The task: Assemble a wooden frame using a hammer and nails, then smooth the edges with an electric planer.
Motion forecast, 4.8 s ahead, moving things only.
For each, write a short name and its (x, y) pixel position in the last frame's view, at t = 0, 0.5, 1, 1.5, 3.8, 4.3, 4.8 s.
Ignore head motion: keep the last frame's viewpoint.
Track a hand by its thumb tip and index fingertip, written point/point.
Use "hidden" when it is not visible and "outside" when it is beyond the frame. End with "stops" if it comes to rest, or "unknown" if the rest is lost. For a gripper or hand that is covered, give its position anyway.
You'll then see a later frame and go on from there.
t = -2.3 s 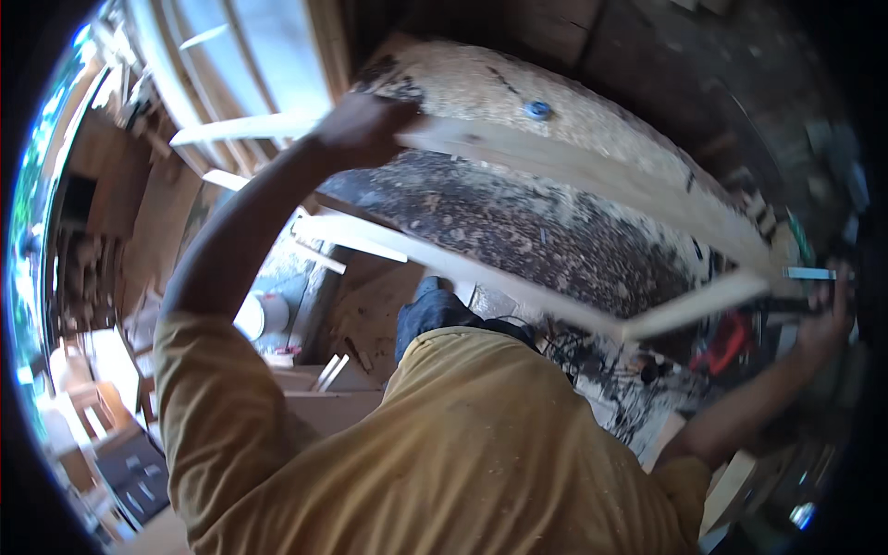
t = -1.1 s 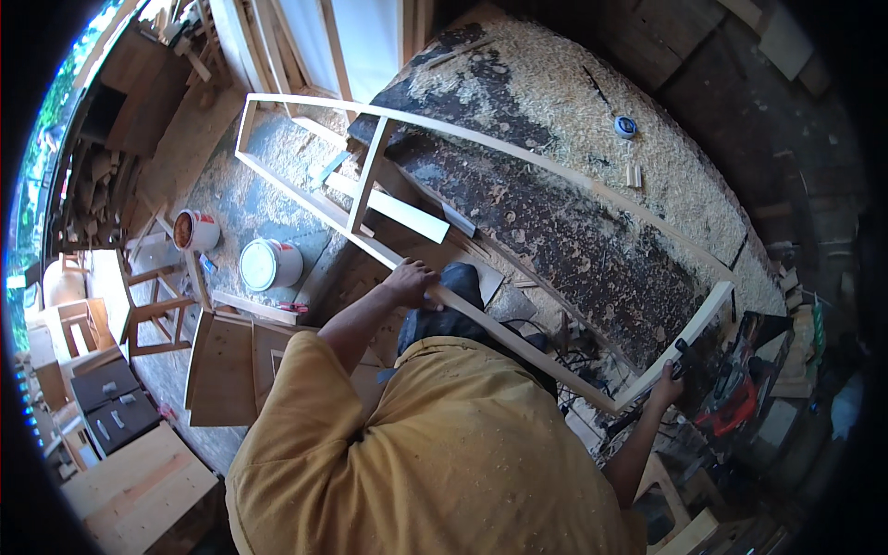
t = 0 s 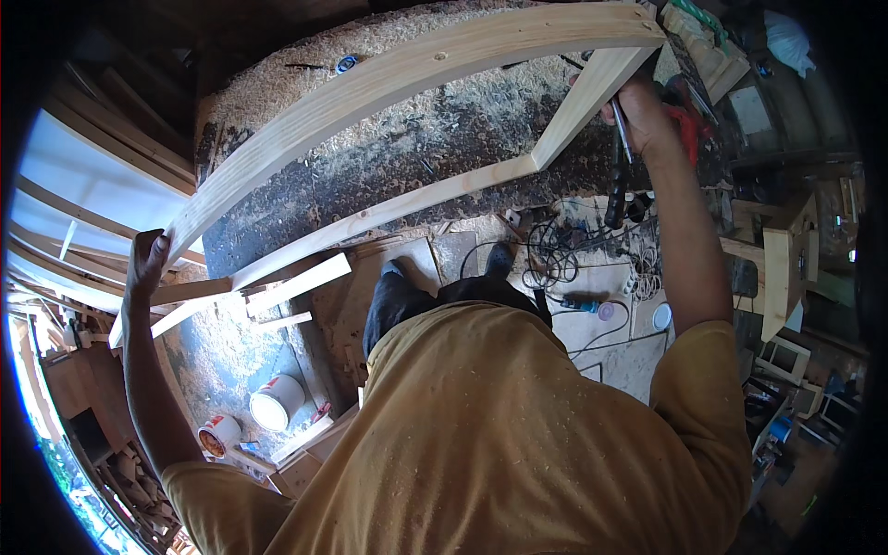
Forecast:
long wooden frame: (375, 86) (409, 127) (394, 129) stops
black-handled hammer: (619, 180) (629, 182) hidden (765, 175) hidden hidden hidden
metal nail punch with disc head: (622, 132) (624, 154) (694, 57) outside (681, 4) (664, 25) (689, 4)
left hand: (162, 238)/(157, 256) (252, 207)/(233, 131) (662, 60)/(644, 9) outside (689, 53)/(673, 49) (684, 78)/(673, 77) (701, 50)/(680, 45)
right hand: (602, 64)/(583, 69) (621, 75)/(608, 74) (706, 0)/(694, 12) (781, 122)/(744, 107) unknown

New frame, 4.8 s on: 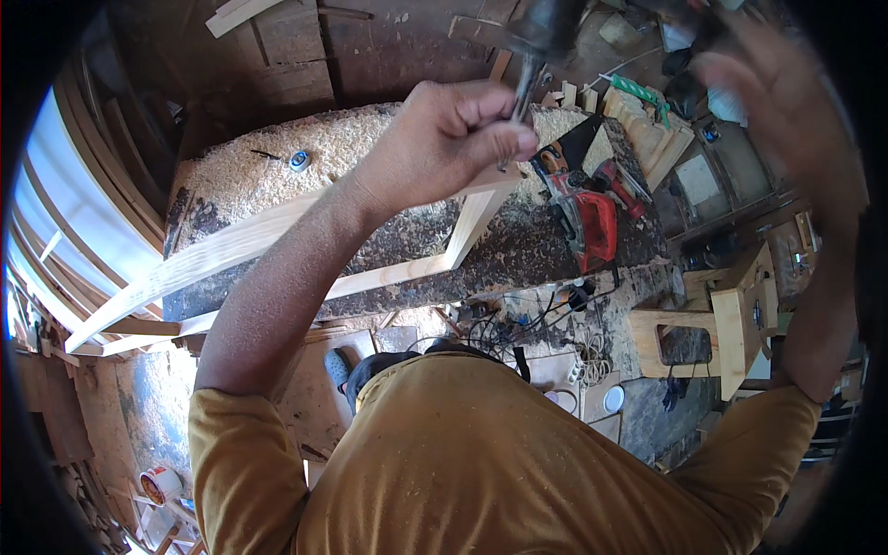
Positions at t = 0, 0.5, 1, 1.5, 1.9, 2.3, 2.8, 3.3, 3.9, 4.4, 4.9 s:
long wooden frame: (264, 229) (279, 229) (237, 251) (239, 247) (91, 323) (84, 392) (187, 445) (129, 440) (89, 421) (100, 366) (91, 341)
black-handled hammer: (652, 14) (594, 141) hidden hidden hidden hidden hidden hidden hidden hidden hidden
metal nail punch with disc head: (523, 94) (548, 94) hidden hidden hidden hidden hidden hidden hidden hidden hidden
red electric planer: (584, 218) (584, 218) (584, 218) (584, 218) (584, 218) (584, 218) (584, 218) (610, 235) (588, 241) (378, 387) (150, 505)
left hand: (528, 140)/(520, 139) (525, 193)/(510, 153) (516, 215)/(462, 168) (513, 250)/(437, 189) (148, 275)/(113, 191) (82, 399)/(53, 372) (158, 415)/(160, 387) (69, 456)/(63, 440) unknown
right hand: (756, 77)/(743, 64) (516, 15)/(519, 19) (516, 169)/(520, 175) (474, 273)/(483, 262) (304, 354)/(314, 311) (200, 424)/(201, 381) (275, 411)/(240, 369) (616, 222)/(627, 211) (596, 212)/(597, 209) (466, 334)/(465, 317) (260, 490)/(247, 431)

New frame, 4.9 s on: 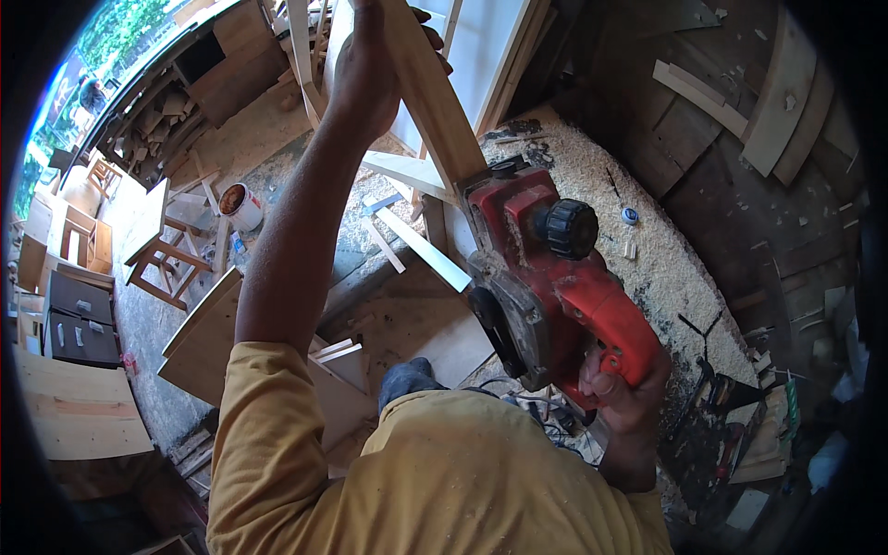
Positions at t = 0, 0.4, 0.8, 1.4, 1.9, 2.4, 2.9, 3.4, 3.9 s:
long wooden frame: (423, 90) (372, 36) (328, 46) (337, 52) (366, 49) (368, 58) (365, 56) (365, 50) (361, 56)
red electric planer: (555, 284) (509, 275) (530, 262) (455, 247) (359, 183) (415, 212) (394, 187) (375, 171) (381, 182)
left hand: (361, 2)/(425, 26) (345, 52)/(413, 67) (316, 50)/(366, 58) (321, 32)/(341, 58) (365, 147)/(367, 109) (406, 166)/(406, 145) (416, 183)/(414, 159) (410, 188)/(413, 166) (410, 173)/(406, 147)
right hand: (598, 384)/(600, 337) (541, 353)/(554, 333) (572, 356)/(577, 324) (507, 333)/(528, 306) (442, 301)/(477, 256) (491, 354)/(513, 301) (460, 308)/(484, 261) (449, 285)/(475, 237) (447, 305)/(471, 262)

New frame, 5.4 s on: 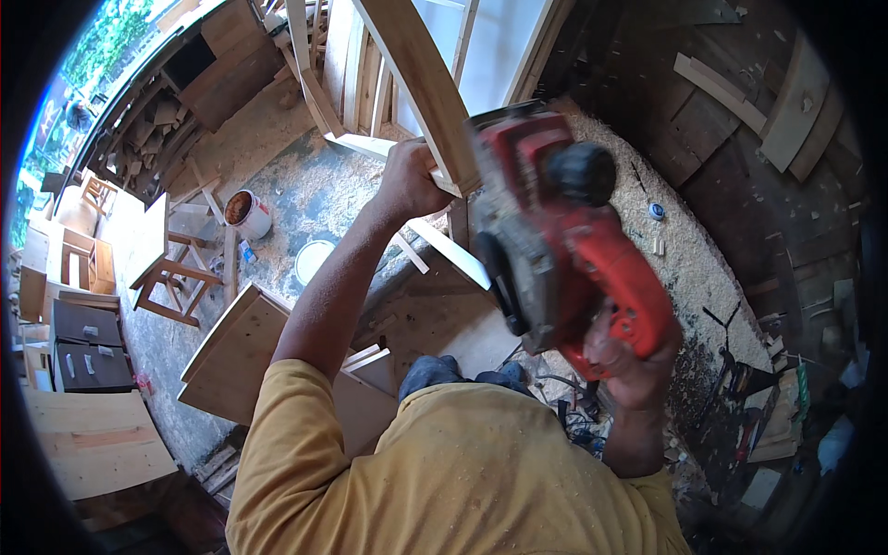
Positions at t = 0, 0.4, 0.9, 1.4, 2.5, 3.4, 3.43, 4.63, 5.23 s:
long wooden frame: (420, 80) (405, 55) (395, 46) (395, 15) (233, 171) (246, 173) (244, 175) (234, 40) (293, 51)
red electric planer: (562, 243) (521, 230) (508, 223) (492, 182) (621, 243) (549, 154) stops
left hand: (472, 183)/(467, 160) (475, 197)/(468, 161) (469, 206)/(464, 178) (476, 231)/(477, 204) (150, 191)/(164, 195) (132, 310)/(144, 293) (133, 320)/(147, 295) unknown
right hand: (606, 345)/(610, 292) (551, 341)/(565, 302) (543, 337)/(558, 300) (535, 306)/(550, 260) (645, 246)/(649, 244) (556, 156)/(559, 154) (559, 154)/(562, 150) (439, 110)/(424, 140) (384, 141)/(379, 127)

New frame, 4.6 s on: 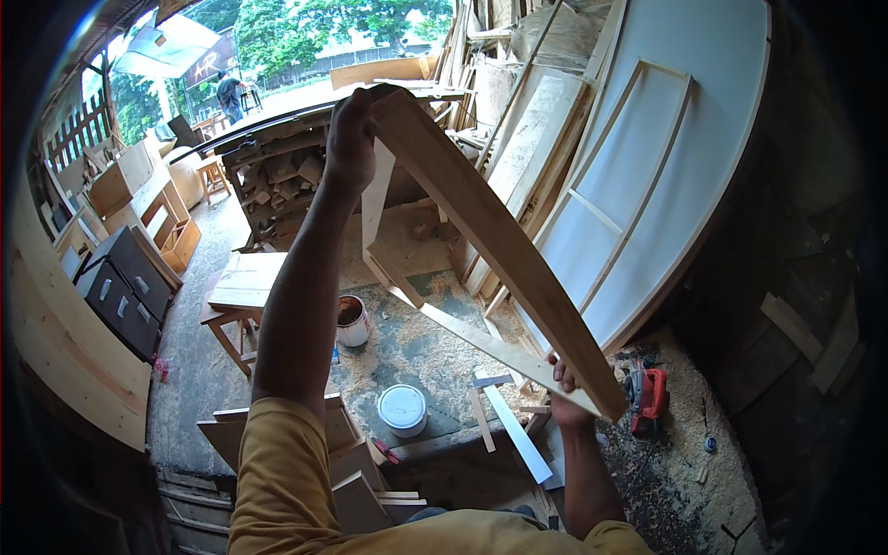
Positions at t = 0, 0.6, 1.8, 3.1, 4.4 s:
long wooden frame: (493, 236) (524, 267) (549, 294) (541, 263) (520, 258)
red electric planer: (645, 397) (645, 397) (676, 425) (640, 407) (627, 407)
left hand: (352, 88)/(382, 115) (587, 407)/(600, 386) (599, 365)/(587, 357) (582, 389)/(581, 371) (563, 385)/(562, 371)
right hand: (604, 367)/(584, 387) (561, 382)/(558, 365) (696, 437)/(689, 427) (657, 478)/(659, 447) (646, 478)/(648, 444)

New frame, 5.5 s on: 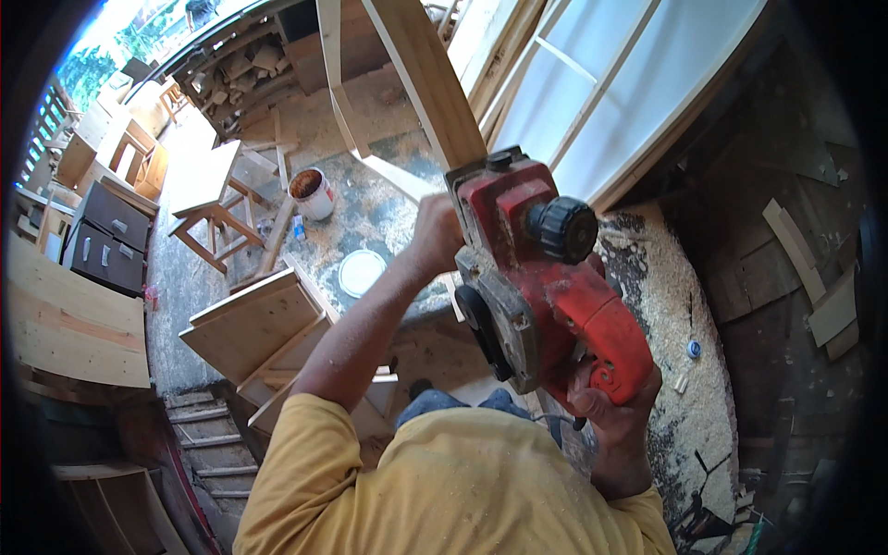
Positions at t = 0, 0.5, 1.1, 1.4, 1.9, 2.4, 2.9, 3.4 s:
long wooden frame: (430, 83) (412, 36) (429, 30) (409, 240) (432, 302) (479, 338) (473, 325) (463, 332)
red electric planer: (541, 284) (535, 272) (521, 220) (540, 159) (707, 428) (634, 503) (615, 424) (604, 427)
left hand: (503, 236)/(500, 196) (495, 268)/(493, 251) (505, 319)/(516, 283) (486, 352)/(498, 331) (485, 411)/(487, 403) (533, 437)/(535, 429) (522, 433)/(544, 429) (450, 316)/(451, 300)
right hand: (575, 401)/(585, 357) (557, 384)/(571, 348) (560, 346)/(572, 279) (612, 226)/(613, 204) (717, 480)/(722, 469) (632, 519)/(638, 519) (610, 444)/(628, 440) (600, 443)/(615, 442)

